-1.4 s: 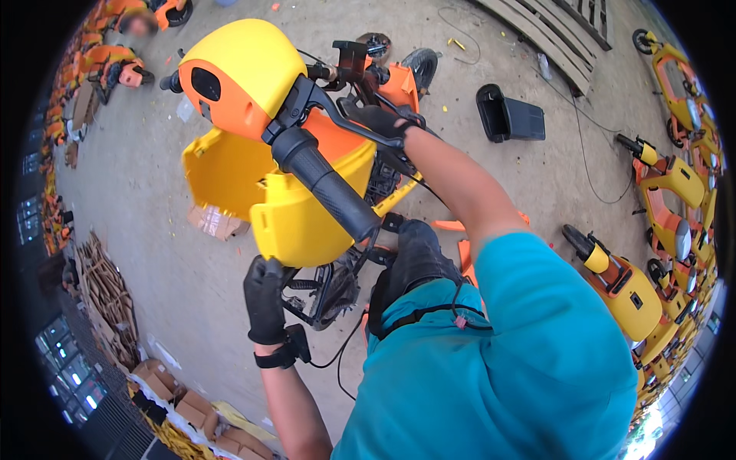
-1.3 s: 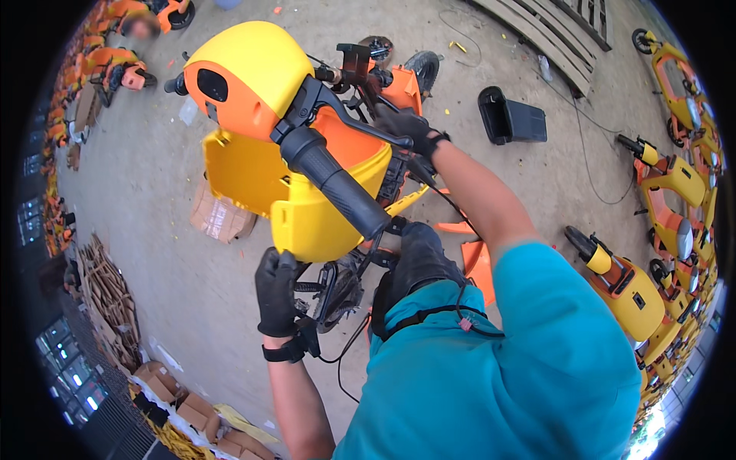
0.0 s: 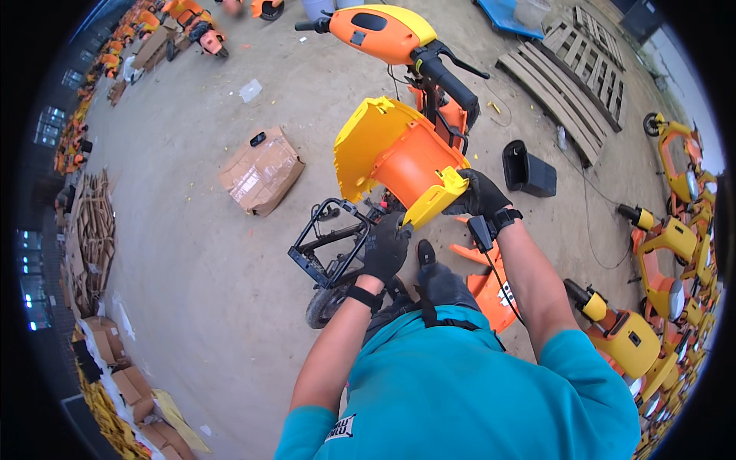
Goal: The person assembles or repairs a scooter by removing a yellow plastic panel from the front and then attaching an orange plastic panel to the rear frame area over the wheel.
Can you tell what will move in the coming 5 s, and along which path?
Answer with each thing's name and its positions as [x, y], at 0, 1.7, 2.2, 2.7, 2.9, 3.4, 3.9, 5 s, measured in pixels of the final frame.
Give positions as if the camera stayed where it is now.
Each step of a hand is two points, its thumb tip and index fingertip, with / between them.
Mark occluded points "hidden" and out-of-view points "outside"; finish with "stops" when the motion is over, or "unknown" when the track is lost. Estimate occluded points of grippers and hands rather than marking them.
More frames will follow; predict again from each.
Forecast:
yellow scooter body panel with orange insert: [403, 161] [376, 146] [374, 133] [370, 145] [371, 146] [371, 143] [371, 152] [371, 152]
left hand: [408, 229]/[405, 220] [381, 158]/[381, 160] [373, 134]/[369, 134] [376, 154]/[367, 149] [374, 159]/[366, 153] [363, 175]/[347, 162] [321, 283]/[322, 276] [366, 282]/[365, 277]
right hand: [461, 169]/[449, 175] [493, 251]/[491, 256] [496, 287]/[501, 281] [495, 281]/[498, 269] [495, 285]/[499, 274] [480, 311]/[482, 309] [447, 372]/[454, 368] [450, 385]/[445, 387]

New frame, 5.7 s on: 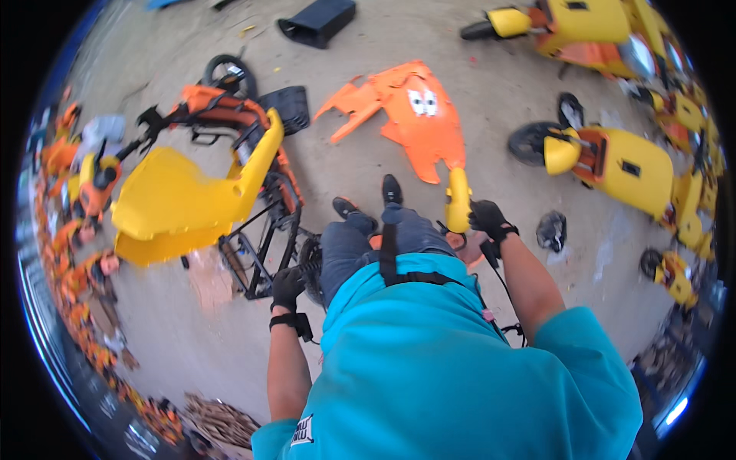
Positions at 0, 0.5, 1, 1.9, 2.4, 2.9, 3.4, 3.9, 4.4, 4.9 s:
orange plastic panel with two prongs: [354, 106] [354, 106] [354, 106] [354, 106] [354, 106] [354, 106] [337, 100] [316, 137] [361, 290] [423, 318]
black plastic storage bin: [319, 21] [319, 21] [319, 21] [319, 21] [319, 21] [328, 29] [324, 40] [345, 55] [398, 70] [377, 102]
left hand: [305, 278]/[301, 275] [312, 282]/[315, 285] [301, 290]/[296, 285] [321, 278]/[319, 281] [331, 183]/[331, 185] [355, 135]/[344, 129] [346, 121]/[347, 124] [339, 159]/[332, 164] [407, 302]/[414, 313] [439, 312]/[448, 309]
right hand: [472, 204]/[471, 210] [459, 189]/[461, 187] [440, 175]/[446, 178] [348, 35]/[353, 32] [333, 25]/[335, 21] [327, 17]/[332, 14] [339, 33]/[347, 29] [359, 24]/[364, 20] [419, 36]/[424, 31] [419, 71]/[425, 63]

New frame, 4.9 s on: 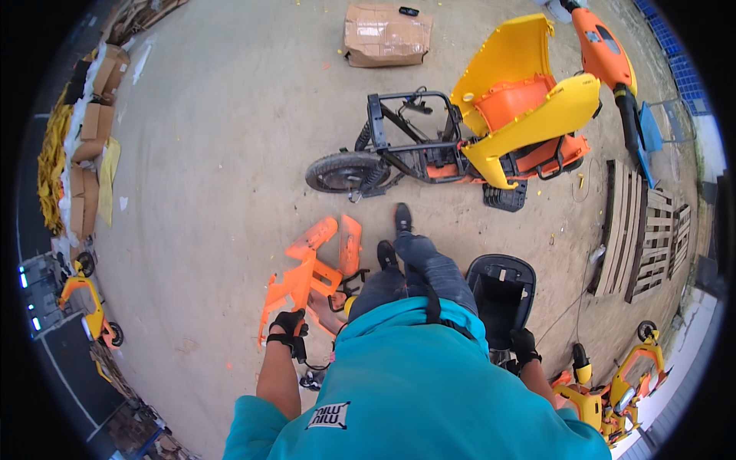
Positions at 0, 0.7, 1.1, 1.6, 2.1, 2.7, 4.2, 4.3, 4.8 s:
orange plastic panel with two prongs: [291, 287] [220, 252] [195, 182] [193, 127] [244, 51] [325, 12] [295, 36] [301, 35] [326, 41]
black plastic storage bin: [500, 299] [459, 237] [424, 255] [319, 245] [294, 217] [257, 182] [274, 125] [280, 126] [278, 138]
left hand: [302, 310]/[304, 318] [234, 274]/[235, 281] [193, 209]/[195, 215] [182, 151]/[181, 156] [221, 65]/[216, 68] [304, 1]/[304, 5] [288, 13]/[289, 14] [294, 10]/[299, 11] [309, 12]/[318, 14]
right hand: [509, 334]/[511, 337] [477, 277]/[480, 274] [432, 303]/[439, 308] [303, 299]/[304, 307] [274, 253]/[270, 260] [223, 193]/[220, 203] [253, 146]/[256, 155] [257, 143]/[259, 152] [262, 126]/[260, 126]

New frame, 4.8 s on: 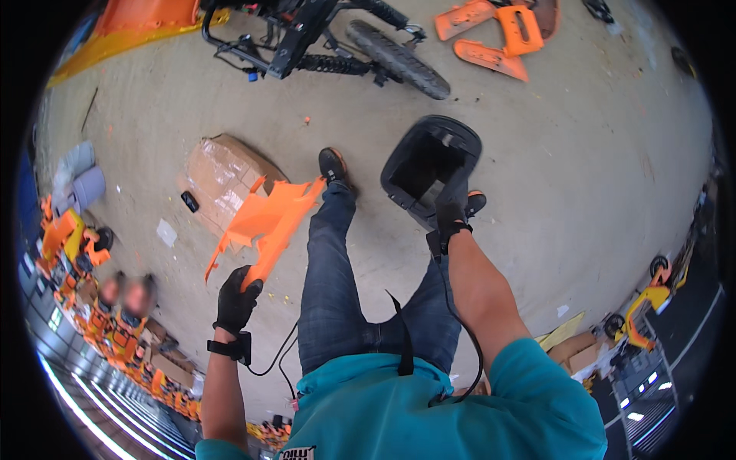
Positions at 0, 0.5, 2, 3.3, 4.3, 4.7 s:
orange plastic panel with two prongs: [271, 221] [315, 210] [377, 117] [472, 127] outside outside
left hand: [259, 282]/[254, 270] [296, 285]/[287, 269] [353, 180]/[344, 158] [386, 250]/[369, 203] [319, 74]/[319, 66] [338, 77]/[334, 86]
right hand: [432, 204]/[432, 205] [431, 196]/[436, 197] [423, 160]/[417, 146] [437, 46]/[416, 30] outside outside

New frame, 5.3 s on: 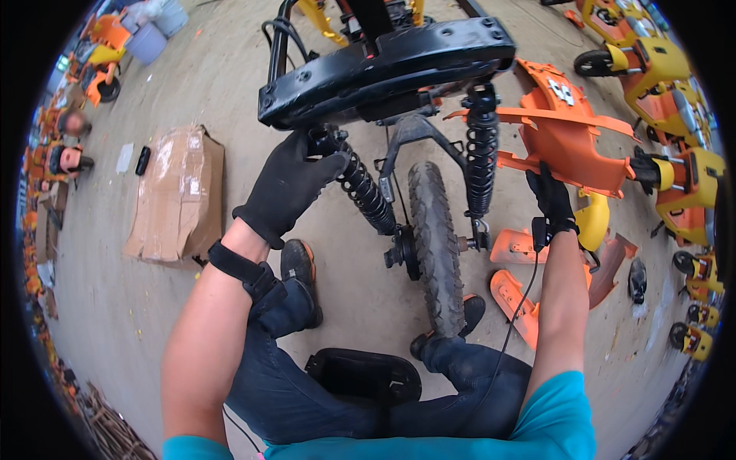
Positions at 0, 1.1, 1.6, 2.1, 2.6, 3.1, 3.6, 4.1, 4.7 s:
orange plastic panel with two prongs: [566, 140] [501, 128] [487, 128] [465, 129] [479, 121] [479, 116] [479, 114] [432, 108] [429, 121]
left hand: [345, 156]/[339, 145] [333, 163]/[326, 150] [334, 161]/[325, 148] [334, 162]/[324, 152] [369, 204]/[353, 204] [431, 120]/[431, 100] [421, 112]/[428, 100] [393, 109]/[390, 83] [406, 190]/[404, 136]
right hand: [536, 182]/[540, 159] [483, 125]/[481, 115] [491, 143]/[490, 132] [518, 145]/[521, 129] [528, 123]/[538, 95] [519, 113]/[527, 89] [512, 107]/[519, 83] [490, 103]/[496, 84] [475, 116]/[506, 61]

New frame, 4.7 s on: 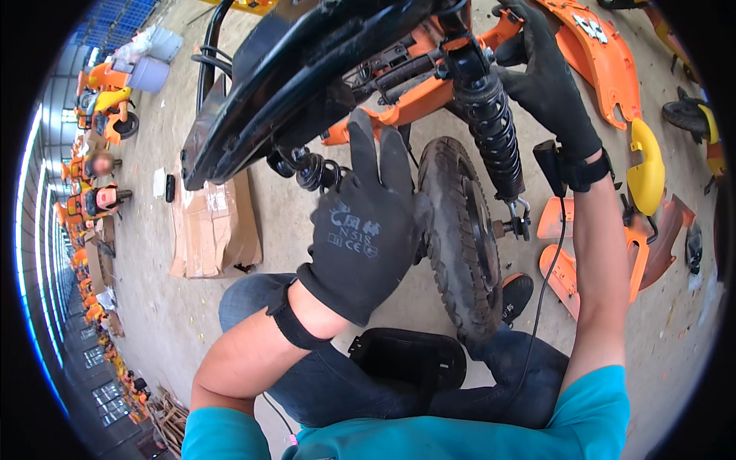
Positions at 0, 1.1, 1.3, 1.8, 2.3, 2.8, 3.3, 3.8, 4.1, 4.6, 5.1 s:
orange plastic panel with two prongs: [414, 101] [397, 99] [400, 97] [398, 97] [402, 96] [378, 119] [384, 115] [402, 126] [403, 125] [397, 110] [395, 112]
left hand: [403, 192]/[381, 131] [368, 227]/[360, 219] [305, 192]/[300, 194] [305, 138]/[327, 124] [326, 124]/[336, 129] [311, 164]/[321, 154] [315, 155]/[316, 155] [324, 170]/[329, 151] [321, 164]/[328, 138] [330, 150]/[334, 129] [342, 142]/[337, 113]
right hand: [478, 78]/outside [476, 71]/[490, 12] [496, 59]/[493, 15] [508, 44]/[487, 12] [498, 52]/[492, 24] [488, 75]/[488, 44] [475, 76]/[471, 49] [496, 88]/[489, 74] [493, 91]/[485, 78] [521, 106]/[516, 95] [398, 146]/[402, 102]

